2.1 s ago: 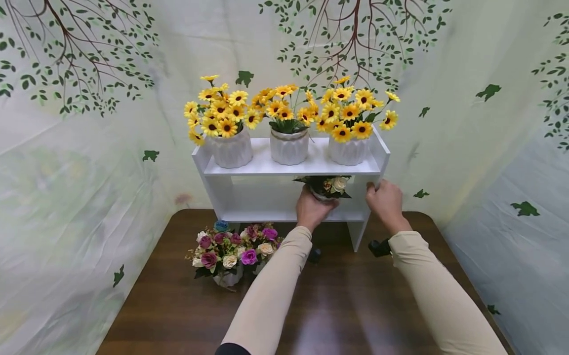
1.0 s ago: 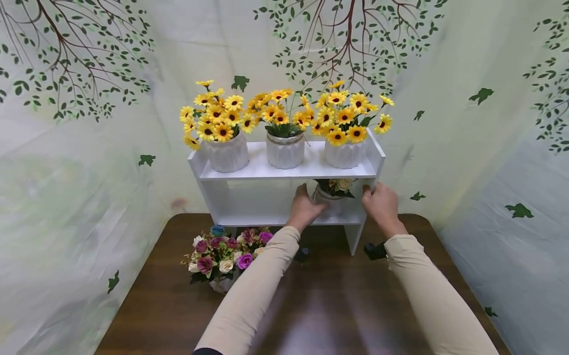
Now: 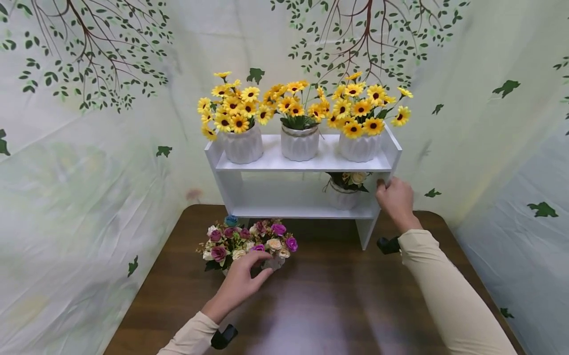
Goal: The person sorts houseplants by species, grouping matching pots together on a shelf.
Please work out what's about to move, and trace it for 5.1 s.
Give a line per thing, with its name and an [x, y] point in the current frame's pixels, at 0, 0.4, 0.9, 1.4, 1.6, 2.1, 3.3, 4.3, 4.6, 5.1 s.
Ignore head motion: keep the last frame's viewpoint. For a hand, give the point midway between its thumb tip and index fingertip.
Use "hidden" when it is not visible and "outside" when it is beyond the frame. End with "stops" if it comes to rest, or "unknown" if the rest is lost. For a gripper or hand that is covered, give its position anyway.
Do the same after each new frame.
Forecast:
white pot of mauve, cream and blue roses: [228, 248] [228, 248] [228, 248] [228, 251] [227, 251] [227, 251] [234, 206] [282, 199] [289, 195] [292, 191]
left hand: [265, 263] [238, 282] [213, 267] [229, 260] [230, 261] [228, 261] [238, 219] [282, 213] [288, 206] [291, 197]

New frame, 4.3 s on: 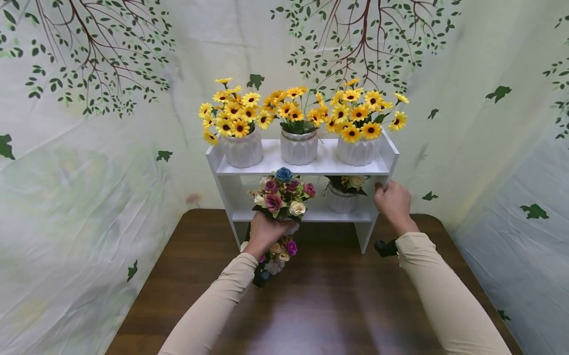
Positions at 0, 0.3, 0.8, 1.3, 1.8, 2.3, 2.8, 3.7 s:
white pot of mauve, cream and blue roses: [282, 202] [288, 198] [291, 194] [294, 193] stops
left hand: [282, 217] [287, 210] [290, 201] [291, 190] [291, 186] [284, 190] [240, 235] [260, 258]

